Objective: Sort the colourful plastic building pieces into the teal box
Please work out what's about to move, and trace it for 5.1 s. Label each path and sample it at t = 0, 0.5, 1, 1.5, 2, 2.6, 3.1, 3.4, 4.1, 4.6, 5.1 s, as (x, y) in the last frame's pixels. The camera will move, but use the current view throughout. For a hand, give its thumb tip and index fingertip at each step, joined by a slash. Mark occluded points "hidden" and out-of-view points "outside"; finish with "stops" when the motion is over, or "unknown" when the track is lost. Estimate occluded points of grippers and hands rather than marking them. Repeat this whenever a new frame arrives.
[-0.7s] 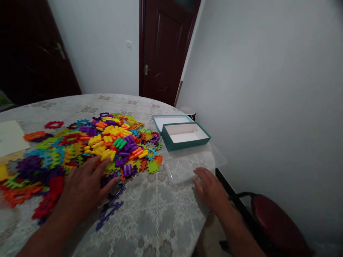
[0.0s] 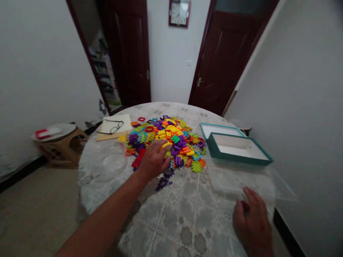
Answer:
round clear plastic tub: (109, 161) (106, 163) (121, 155) (198, 199) (274, 181) stops
pile of colourful building pieces: (165, 144) (165, 144) (165, 144) (165, 144) (165, 144) (165, 144) (163, 143) (160, 141) (154, 144) (151, 146) (162, 143)
left hand: (169, 156)/(171, 147) (121, 167)/(114, 156) (122, 177)/(124, 174) (196, 225)/(207, 227) (169, 183)/(179, 173) (147, 157)/(141, 147) (154, 155)/(143, 147) (163, 155)/(156, 146) (157, 144)/(158, 140) (153, 188)/(154, 160) (166, 179)/(164, 161)
right hand: (238, 203)/(242, 190) (235, 206)/(232, 199) (237, 206)/(233, 198) (216, 230)/(208, 222) (270, 182)/(265, 182) (206, 190)/(203, 176) (179, 165)/(183, 149) (171, 158)/(176, 143) (166, 140)/(167, 133) (162, 200)/(160, 176) (174, 172)/(170, 163)

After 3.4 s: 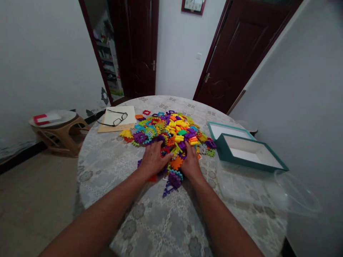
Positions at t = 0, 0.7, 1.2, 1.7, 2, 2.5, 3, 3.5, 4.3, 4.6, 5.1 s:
pile of colourful building pieces: (169, 138) (162, 140) (161, 144) (174, 141) (177, 139) (175, 138) (174, 137) (171, 141) stops
stack of green, blue and purple pieces: hidden hidden hidden hidden hidden hidden hidden (190, 162) (190, 167) (183, 174) (186, 176)
left hand: (171, 154)/(163, 142) (166, 141)/(167, 137) (161, 189)/(163, 159) (174, 179)/(172, 159) (183, 167)/(181, 155) (177, 169)/(178, 153) (179, 167)/(179, 150) (177, 161)/(175, 152) (179, 166)/(182, 157) (180, 172)/(183, 167) (181, 180)/(185, 174)
right hand: (179, 157)/(185, 141) (176, 137)/(177, 130) (171, 204)/(170, 178) (182, 173)/(178, 163) (188, 161)/(186, 154) (181, 162)/(179, 153) (183, 164)/(179, 153) (196, 161)/(190, 149) (195, 159)/(190, 158) (189, 169)/(185, 169) (195, 171)/(193, 167)

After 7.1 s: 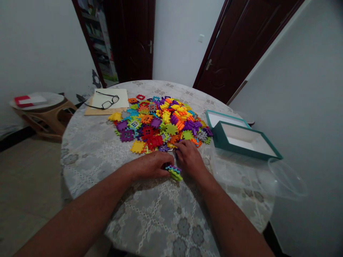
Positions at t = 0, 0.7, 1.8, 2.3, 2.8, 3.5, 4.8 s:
stack of green, blue and purple pieces: (174, 172) (176, 163) (174, 160) (230, 120) hidden hidden hidden
left hand: (167, 174)/(171, 171) (170, 167)/(173, 162) (171, 168)/(181, 154) (173, 162)/(180, 150) (172, 160)/(178, 154) (152, 131)/(155, 130) (146, 127)/(148, 127)
right hand: (178, 151)/(174, 146) (184, 153)/(181, 154) (178, 166)/(172, 160) (230, 121)/(231, 122) (218, 124)/(219, 125) unknown

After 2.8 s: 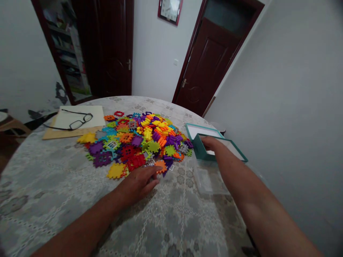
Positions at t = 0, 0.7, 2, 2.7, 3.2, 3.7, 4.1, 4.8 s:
left hand: (155, 181)/(161, 173) (132, 153)/(136, 151) (125, 149)/(128, 148) (126, 148)/(127, 148) (126, 148)/(127, 149) (124, 148)/(124, 149) (126, 162)/(125, 156) (145, 178)/(149, 175)

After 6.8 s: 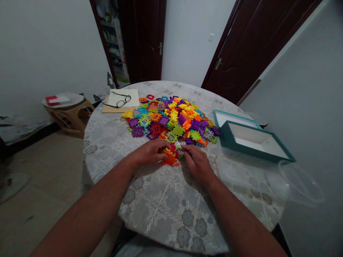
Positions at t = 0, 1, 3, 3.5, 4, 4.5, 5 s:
stack of red, yellow and orange pieces: (171, 154) (177, 155) (237, 136) stops
left hand: (167, 157)/(172, 152) (174, 159)/(176, 155) (173, 148)/(174, 146) (171, 145)/(172, 145) (161, 137)/(163, 137) (169, 152)/(171, 145) (171, 148)/(173, 149)
right hand: (184, 154)/(178, 148) (186, 159)/(177, 155) (230, 131)/(233, 134) unknown

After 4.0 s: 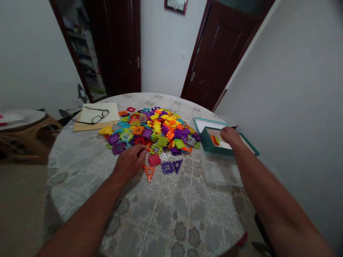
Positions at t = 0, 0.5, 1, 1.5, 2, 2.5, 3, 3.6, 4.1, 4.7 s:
red and purple square pieces: (161, 164) (161, 166) (161, 164) (162, 166) (158, 161) (146, 148) (143, 146) (163, 168) stops
purple triangular piece: (177, 166) (177, 166) (177, 166) (177, 166) (177, 166) (174, 175) (152, 181) (185, 175) (213, 170) (213, 170)
orange triangular piece: (149, 172) (149, 172) (149, 172) (149, 172) (149, 172) (149, 172) (147, 177) (191, 172) (219, 168) (219, 168)
left hand: (146, 152)/(147, 151) (155, 166)/(156, 158) (157, 162)/(159, 162) (160, 169)/(165, 160) (158, 164)/(159, 163) (148, 151)/(147, 147) (145, 148)/(144, 145) (162, 169)/(163, 169) stops
right hand: (220, 133)/(218, 131) (172, 170)/(167, 163) (170, 173)/(167, 162) (170, 171)/(163, 166) (186, 160)/(180, 155) (171, 175)/(176, 176) (151, 184)/(152, 179) (210, 157)/(208, 158) (184, 154)/(181, 144) (180, 152)/(178, 153)

